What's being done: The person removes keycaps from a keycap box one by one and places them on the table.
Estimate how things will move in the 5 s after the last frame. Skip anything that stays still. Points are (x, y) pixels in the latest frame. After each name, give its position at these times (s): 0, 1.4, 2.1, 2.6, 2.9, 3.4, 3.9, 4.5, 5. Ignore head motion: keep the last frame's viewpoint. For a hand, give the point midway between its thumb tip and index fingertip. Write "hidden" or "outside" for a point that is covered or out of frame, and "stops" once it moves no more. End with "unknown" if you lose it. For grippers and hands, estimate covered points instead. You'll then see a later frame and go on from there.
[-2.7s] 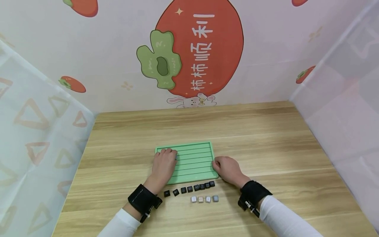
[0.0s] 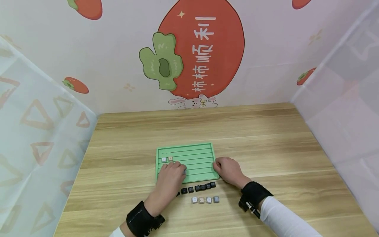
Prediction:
gray keycap: (185, 172) (186, 189) (188, 196) (188, 200) (188, 201) hidden hidden (187, 200) (187, 200)
left hand: (183, 174) (185, 191) (186, 196) (186, 199) (186, 200) (187, 202) (187, 195) (183, 180) (180, 173)

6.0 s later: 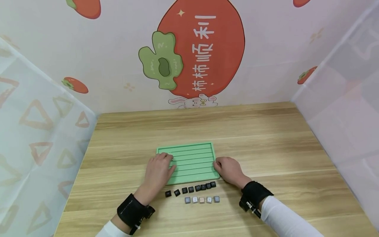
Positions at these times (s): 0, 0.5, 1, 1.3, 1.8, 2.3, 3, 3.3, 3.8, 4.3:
beige keycap: (171, 158) (171, 158) (171, 158) (171, 158) (171, 158) (171, 156) (170, 159) (172, 161) (172, 166) (174, 170)
left hand: (171, 163) (170, 159) (168, 159) (167, 160) (167, 160) (167, 158) (167, 162) (168, 164) (170, 169) (171, 173)

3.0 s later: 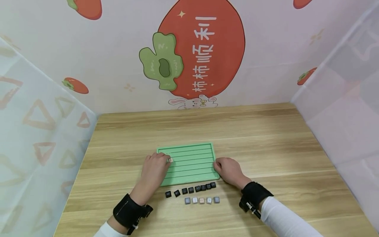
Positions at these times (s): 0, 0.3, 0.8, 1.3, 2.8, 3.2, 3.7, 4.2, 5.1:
beige keycap: (171, 160) (172, 162) (173, 166) (174, 170) (182, 190) (182, 195) (181, 198) stops
left hand: (167, 162) (168, 165) (170, 169) (171, 174) (179, 193) (178, 198) (178, 201) stops

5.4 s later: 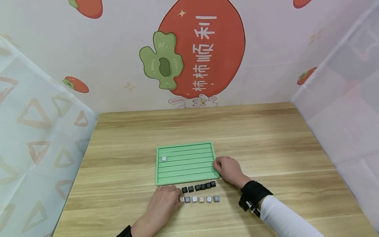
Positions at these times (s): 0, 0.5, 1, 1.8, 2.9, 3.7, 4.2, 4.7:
left hand: (179, 201) (178, 189) (174, 180) (167, 170) (161, 160) stops

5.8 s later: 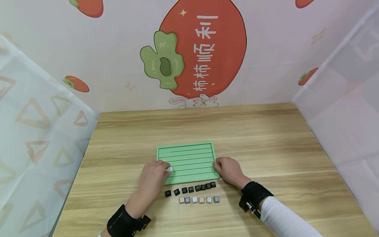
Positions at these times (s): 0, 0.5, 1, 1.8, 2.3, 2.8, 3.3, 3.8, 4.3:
white keycap: (170, 169) (171, 174) (171, 176) (171, 182) (174, 189) (175, 195) (175, 200) stops
left hand: (167, 172) (169, 176) (169, 179) (169, 185) (172, 191) (172, 198) (173, 202) stops

